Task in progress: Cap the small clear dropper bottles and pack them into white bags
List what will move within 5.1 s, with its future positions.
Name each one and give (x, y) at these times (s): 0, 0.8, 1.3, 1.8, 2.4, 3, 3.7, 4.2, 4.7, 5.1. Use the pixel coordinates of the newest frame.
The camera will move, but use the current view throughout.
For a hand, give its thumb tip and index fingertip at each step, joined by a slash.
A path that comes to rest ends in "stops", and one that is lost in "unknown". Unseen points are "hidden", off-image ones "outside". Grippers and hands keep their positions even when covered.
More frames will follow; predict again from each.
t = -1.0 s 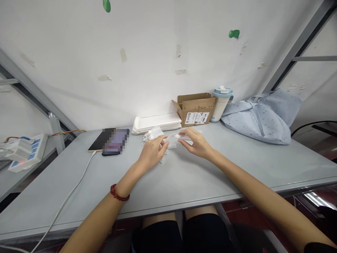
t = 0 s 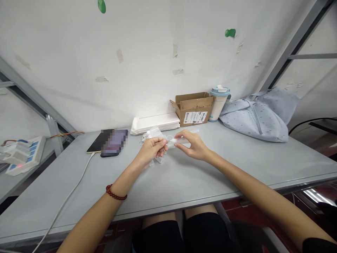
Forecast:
small clear dropper bottle: (177, 141) (177, 142) (177, 143) (176, 146) (175, 144) (175, 148) (158, 150) (158, 151) hidden hidden
small clear dropper bottle: (195, 131) (195, 131) (195, 131) (195, 131) (195, 131) (195, 131) (193, 133) (192, 133) (188, 132) (176, 140)
left hand: (169, 140)/(167, 146) (169, 140)/(167, 146) (170, 142)/(166, 149) (171, 145)/(167, 150) (168, 141)/(168, 147) (171, 148)/(167, 153) (151, 148)/(146, 153) (151, 149)/(146, 155) (150, 136)/(149, 142) (167, 141)/(166, 139)
right hand: (176, 144)/(175, 140) (176, 145)/(176, 141) (175, 146)/(175, 144) (175, 148)/(175, 147) (175, 146)/(174, 145) (174, 150)/(175, 149) (193, 134)/(186, 131) (196, 136)/(189, 133) (190, 134)/(185, 131) (178, 143)/(172, 141)

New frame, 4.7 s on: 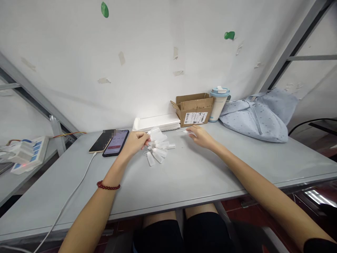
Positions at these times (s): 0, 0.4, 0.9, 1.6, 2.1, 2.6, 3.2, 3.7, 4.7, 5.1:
small clear dropper bottle: (189, 132) (177, 140) (177, 140) (174, 145) (175, 144) (174, 145) (172, 148) (171, 151) (170, 148) (170, 147)
left hand: (150, 136)/(150, 142) (167, 141)/(166, 139) (167, 141)/(166, 145) (169, 145)/(167, 148) (168, 146)/(170, 147) (168, 147)/(171, 149) (170, 149)/(173, 153) (169, 155)/(170, 159) (173, 150)/(171, 157) (169, 143)/(168, 154)
right hand: (190, 135)/(186, 132) (179, 143)/(173, 141) (178, 141)/(173, 140) (175, 146)/(171, 146) (177, 143)/(173, 145) (176, 144)/(173, 147) (175, 148)/(173, 151) (174, 154)/(175, 157) (175, 147)/(175, 152) (175, 146)/(175, 149)

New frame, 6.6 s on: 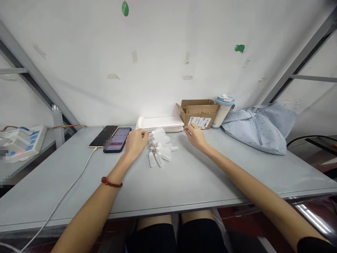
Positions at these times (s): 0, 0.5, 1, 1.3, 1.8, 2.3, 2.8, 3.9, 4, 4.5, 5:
white bag: (160, 122) (157, 122) (158, 128) (173, 128) (195, 142) (197, 145) (194, 143) (201, 142) stops
small clear dropper bottle: hidden hidden hidden hidden hidden hidden hidden (159, 130) (161, 130) (172, 136) hidden
left hand: (148, 131)/(146, 139) (150, 132)/(149, 139) (131, 120)/(143, 128) (155, 133)/(154, 135) (178, 148)/(170, 157) (177, 148)/(169, 159) (174, 146)/(169, 158) (154, 130)/(153, 132) (157, 131)/(155, 132) (171, 143)/(175, 140) (152, 143)/(150, 143)
right hand: (186, 130)/(184, 131) (176, 123)/(175, 126) (184, 126)/(181, 131) (188, 139)/(189, 131) (180, 158)/(181, 131) (181, 155)/(180, 133) (182, 152)/(180, 135) (187, 144)/(184, 132) stops

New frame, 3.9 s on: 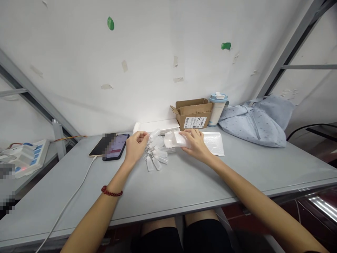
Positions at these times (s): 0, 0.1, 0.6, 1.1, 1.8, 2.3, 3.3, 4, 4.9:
white bag: (195, 143) (195, 143) (195, 144) (196, 143) (197, 144) (194, 145) (194, 145) (192, 145) (187, 145)
small clear dropper bottle: (154, 134) (155, 135) (167, 139) hidden hidden hidden hidden hidden hidden
small clear dropper bottle: hidden hidden hidden (154, 142) (154, 141) (161, 140) hidden hidden hidden
small clear dropper bottle: hidden hidden hidden hidden hidden hidden (152, 137) (166, 144) hidden
left hand: (149, 135)/(148, 137) (151, 135)/(151, 137) (166, 147)/(170, 143) (148, 148)/(147, 148) (148, 142)/(146, 145) (157, 142)/(156, 144) (145, 140)/(145, 142) (164, 144)/(163, 146) (163, 140)/(157, 132)

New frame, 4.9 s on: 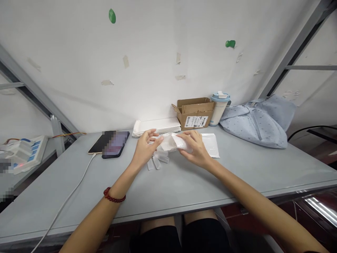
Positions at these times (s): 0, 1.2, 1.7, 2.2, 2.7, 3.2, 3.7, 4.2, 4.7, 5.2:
white bag: (190, 144) (188, 145) (194, 141) (202, 145) (194, 148) (202, 137) (196, 138) stops
left hand: (164, 138)/(158, 131) (168, 141)/(171, 143) (173, 150)/(177, 144) (179, 151)/(176, 159) (174, 144)/(172, 153) (147, 133)/(149, 133) (136, 137)/(139, 129) (137, 136)/(137, 128) (137, 135)/(138, 131) (137, 136)/(139, 131)
right hand: (180, 148)/(176, 137) (183, 149)/(170, 141) (184, 143)/(179, 144) (179, 148)/(181, 139) (179, 150)/(170, 144) (191, 137)/(183, 135) (189, 142)/(176, 140) (187, 144)/(178, 136) stops

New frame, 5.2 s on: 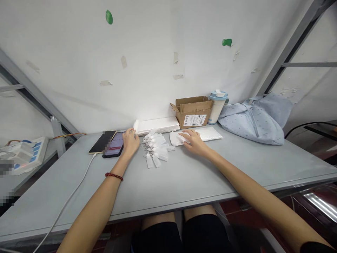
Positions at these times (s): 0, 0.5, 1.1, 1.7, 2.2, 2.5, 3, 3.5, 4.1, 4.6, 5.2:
white bag: (156, 124) (155, 123) (154, 122) (158, 121) (179, 129) (186, 135) (187, 145) (188, 142) (193, 140) stops
small clear dropper bottle: hidden hidden hidden hidden hidden hidden hidden hidden hidden (151, 135) (168, 139)
left hand: (137, 135)/(138, 131) (136, 132)/(132, 124) (137, 130)/(135, 125) (140, 127)/(138, 122) (158, 136)/(159, 131) (160, 134)/(157, 127) (170, 146)/(170, 146) (167, 143)/(164, 147) (151, 134)/(156, 134) (147, 130)/(149, 125) (166, 141)/(168, 136)
right hand: (185, 142)/(178, 134) (185, 141)/(179, 134) (184, 141)/(179, 135) (180, 140)/(178, 127) (185, 138)/(183, 124) (186, 138)/(177, 130) (177, 157)/(168, 137) (176, 152)/(172, 135) (183, 141)/(180, 129) (183, 142)/(180, 130) (181, 144)/(178, 132)

